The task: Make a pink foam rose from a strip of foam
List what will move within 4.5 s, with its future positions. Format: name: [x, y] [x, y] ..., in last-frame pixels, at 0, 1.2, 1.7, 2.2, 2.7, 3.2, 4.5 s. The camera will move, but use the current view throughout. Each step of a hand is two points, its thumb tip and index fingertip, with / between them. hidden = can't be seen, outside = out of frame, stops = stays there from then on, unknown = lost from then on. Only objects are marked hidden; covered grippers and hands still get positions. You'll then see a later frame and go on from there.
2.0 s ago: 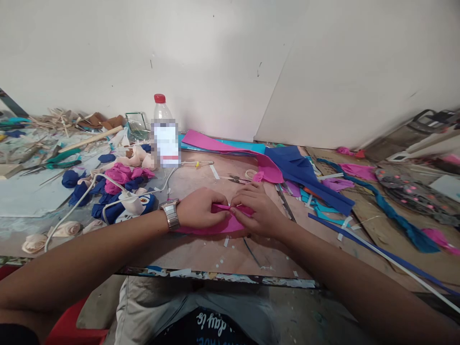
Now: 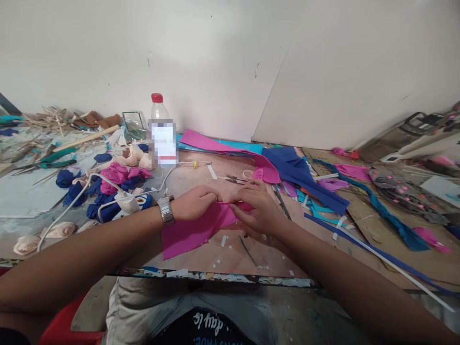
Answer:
left hand: [217, 196]/[220, 208] [229, 203]/[220, 215] [225, 205]/[221, 212] [224, 206]/[220, 209] [225, 207]/[225, 209] stops

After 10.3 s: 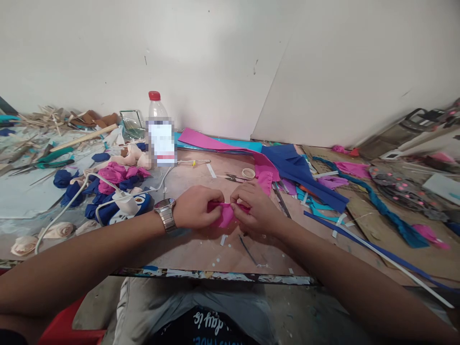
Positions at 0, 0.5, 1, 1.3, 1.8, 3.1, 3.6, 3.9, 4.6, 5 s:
pink foam strip: [226, 215] [227, 220] [225, 217] [226, 220] [224, 224] [222, 219] [225, 215] [225, 213] [227, 214] [229, 217]
left hand: [220, 210]/[220, 210] [225, 211]/[222, 217] [217, 209]/[218, 212] [222, 213]/[219, 220] [229, 215]/[215, 222] [232, 204]/[221, 218] [229, 201]/[222, 212] [228, 199]/[224, 208] [225, 204]/[223, 206] [226, 206]/[224, 206]
right hand: [233, 205]/[234, 208] [231, 209]/[231, 213] [232, 208]/[232, 212] [230, 209]/[230, 214] [227, 213]/[228, 215] [231, 207]/[226, 209] stops

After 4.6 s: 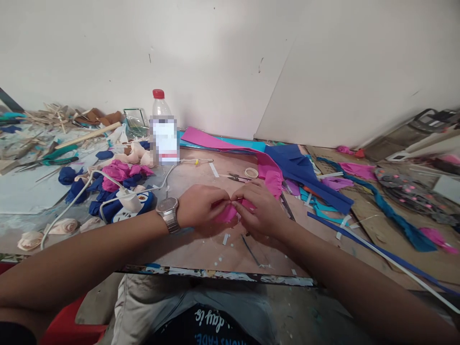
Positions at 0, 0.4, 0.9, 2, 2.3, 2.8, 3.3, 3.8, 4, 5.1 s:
left hand: [228, 204]/[225, 205] [229, 205]/[226, 206] [231, 207]/[228, 207] [229, 209]/[226, 215] [232, 209]/[225, 214] [221, 207]/[224, 217] [222, 212]/[220, 220] [222, 210]/[225, 220] [228, 204]/[225, 217] [226, 205]/[220, 207]
right hand: [234, 202]/[232, 204] [234, 204]/[233, 206] [237, 205]/[235, 208] [234, 206]/[235, 209] [233, 207]/[234, 209] [234, 207]/[233, 209] [230, 209]/[232, 213] [230, 210]/[226, 212] [230, 209]/[227, 211] [233, 202]/[232, 205]

